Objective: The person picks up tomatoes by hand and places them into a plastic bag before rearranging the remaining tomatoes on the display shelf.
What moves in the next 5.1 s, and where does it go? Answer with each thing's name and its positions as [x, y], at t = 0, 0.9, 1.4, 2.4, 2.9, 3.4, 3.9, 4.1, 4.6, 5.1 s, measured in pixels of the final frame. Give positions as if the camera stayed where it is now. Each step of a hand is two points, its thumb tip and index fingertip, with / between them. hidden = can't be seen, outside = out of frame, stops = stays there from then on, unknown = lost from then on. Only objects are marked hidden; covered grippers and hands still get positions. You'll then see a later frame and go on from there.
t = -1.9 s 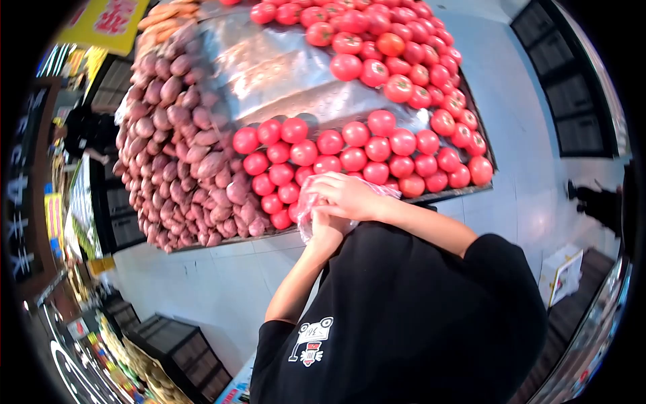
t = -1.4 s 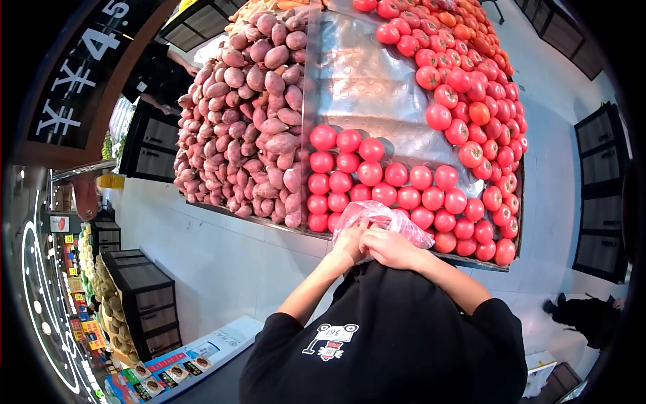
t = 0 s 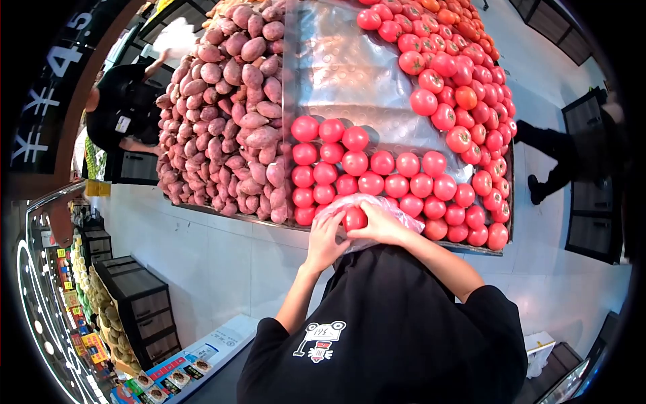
clear plastic bag: [371, 217] [363, 217] [366, 220] [381, 215] [400, 215] [388, 224] [394, 218] [394, 217] [393, 218] [389, 221]
red tomato: [354, 218] [382, 138] stops
red tomato: hidden hidden hidden hidden [382, 216] [398, 191] [411, 142] stops
left hand: [351, 239]/[343, 211] [377, 226]/[377, 220] [386, 234]/[385, 229] [398, 233]/[402, 222] [393, 232]/[380, 193] [398, 212]/[391, 176] [384, 215]/[368, 185] [383, 216]/[366, 186] [382, 216]/[365, 185] [377, 208]/[362, 178]
right hand: [349, 235]/[353, 205] [379, 153]/[380, 125] [379, 154]/[389, 122] [374, 221]/[374, 216] [402, 207]/[396, 198] [391, 209]/[403, 172] [405, 154]/[414, 129] [405, 154]/[412, 128] [402, 154]/[408, 128] [416, 154]/[427, 131]

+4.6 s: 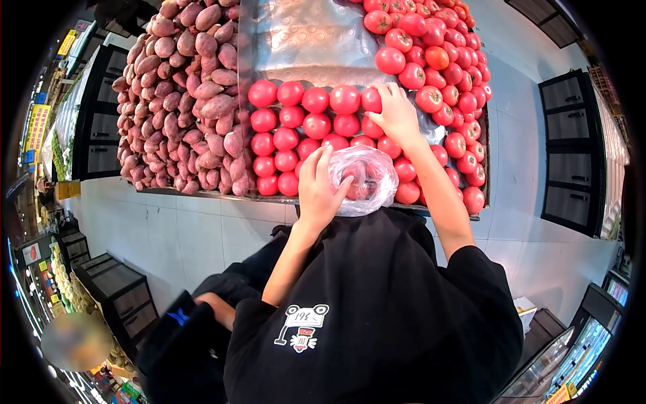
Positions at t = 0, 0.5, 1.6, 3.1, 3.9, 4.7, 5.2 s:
clear plastic bag: [360, 181] [357, 185] [340, 181] stops
red tomato: hidden hidden [476, 103] [320, 88] [268, 68] [261, 68] [259, 69]
red tomato: [390, 61] [390, 61] [390, 61] [390, 61] [390, 60] [284, 67] [289, 63]
left hand: [348, 179]/[327, 147] [343, 171]/[323, 140] [391, 78]/[403, 50] [332, 102]/[321, 71] [275, 73]/[269, 52] [270, 84]/[259, 62] [293, 70]/[287, 52]
right hand: [368, 114]/[374, 87] [383, 112]/[394, 89] [459, 106]/[481, 103] [364, 134]/[376, 118] [381, 71]/[407, 53] [281, 82]/[286, 52] [295, 78]/[295, 53]

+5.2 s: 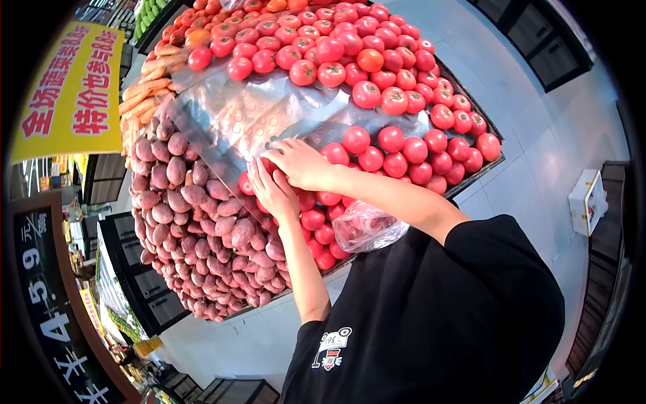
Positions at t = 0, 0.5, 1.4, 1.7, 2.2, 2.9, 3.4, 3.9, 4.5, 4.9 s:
red tomato: [365, 95] [363, 93] [324, 111] [296, 147] [294, 152] stops
red tomato: [394, 100] [394, 100] [394, 100] [394, 100] [394, 100] [392, 100] [392, 97] [336, 113] [316, 133] [316, 130]
left hand: [276, 169]/[259, 158] [288, 161]/[267, 151] [286, 164]/[265, 152] [287, 169]/[266, 153] [298, 164]/[281, 151] [311, 157]/[295, 142] [315, 160]/[289, 146] [314, 169]/[292, 157] [323, 166]/[298, 153] [334, 155]/[307, 139]
right hand: [282, 172]/[265, 154] [360, 104]/[364, 79] [318, 113]/[317, 99] [293, 159]/[289, 137] [295, 161]/[288, 144] [389, 117]/[394, 89] [388, 110]/[393, 86] [333, 106]/[332, 103] [315, 135]/[314, 122] [332, 75]/[335, 50]

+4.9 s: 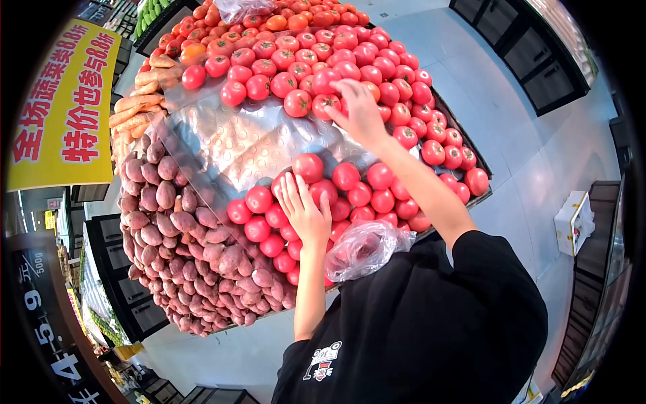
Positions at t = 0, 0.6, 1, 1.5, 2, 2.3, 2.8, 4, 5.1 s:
red tomato: [326, 82] [316, 79] [278, 167] [246, 185] [233, 187] [226, 189] hidden [225, 191] [225, 191]
red tomato: [345, 72] [345, 72] [345, 72] [345, 72] [345, 72] [345, 72] [342, 72] [243, 173] [243, 173]
left hand: [323, 192]/[298, 175] [311, 188]/[285, 173] [286, 180]/[262, 164] [260, 188]/[236, 179] [229, 193]/[220, 184] [239, 197]/[223, 186] [240, 186]/[223, 175] [238, 192]/[229, 176] outside
right hand: [326, 110]/[332, 84] [311, 99]/[312, 63] [284, 188]/[268, 152] [261, 185]/[242, 169] [231, 193]/[220, 183] [268, 142]/[264, 125] [334, 81]/[349, 60] [242, 183]/[237, 167] [359, 106]/[364, 78]

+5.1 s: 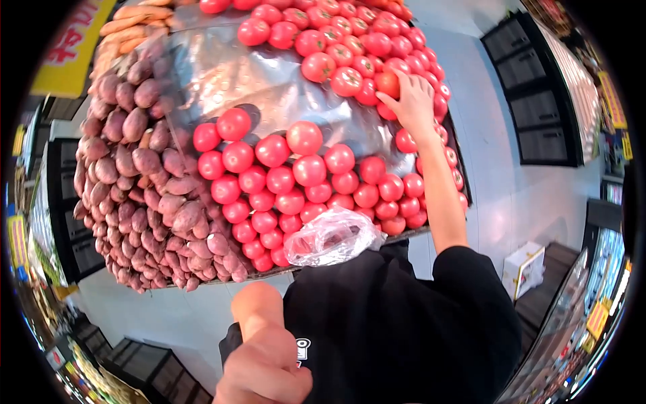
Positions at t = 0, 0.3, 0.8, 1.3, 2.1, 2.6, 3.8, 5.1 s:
orange-red tomato: [387, 85] [390, 84] [323, 103] [256, 120] [261, 122] stops
red tomato: hidden hidden hidden hidden hidden hidden [300, 103] [287, 109]
left hand: outside outside/[217, 403] [250, 129]/[244, 112] [241, 133]/[239, 112] [257, 121]/[239, 112] [257, 120]/[240, 113] [253, 119]/[240, 109] [250, 119]/[239, 108]
right hand: [379, 94]/[396, 70] [380, 94]/[398, 75] [307, 119]/[333, 88] [258, 139]/[261, 106] [350, 111]/[358, 84] [396, 93]/[406, 72] [297, 124]/[298, 89] [392, 83]/[406, 58]

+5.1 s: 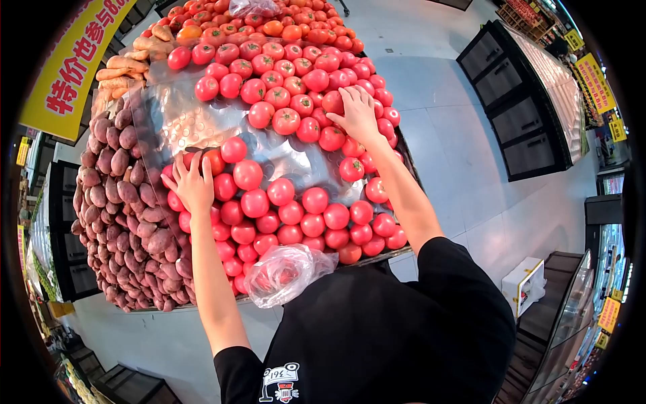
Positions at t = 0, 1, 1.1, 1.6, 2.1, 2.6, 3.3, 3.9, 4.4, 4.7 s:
red tomato: [334, 102] [276, 162] stops
red tomato: hidden [352, 97] [352, 97] [352, 97] [352, 97] [352, 97] [354, 96] [353, 93] [317, 162] [309, 175]
left hand: [205, 160]/[198, 150] [206, 160]/[197, 151] [206, 161]/[197, 152] [206, 161]/[197, 151] [206, 160]/[197, 150] [275, 174]/[267, 155] [286, 180]/[281, 162] [275, 191]/[266, 173] [289, 186]/[285, 168] [290, 188]/[286, 174]
right hand: [330, 115]/[342, 88] [274, 181]/[272, 150] [271, 182]/[267, 153] [272, 178]/[277, 142] [351, 186]/[355, 159] [356, 163]/[368, 141] [353, 102]/[362, 84] [346, 102]/[357, 79] [312, 179]/[316, 145] [305, 191]/[305, 157]

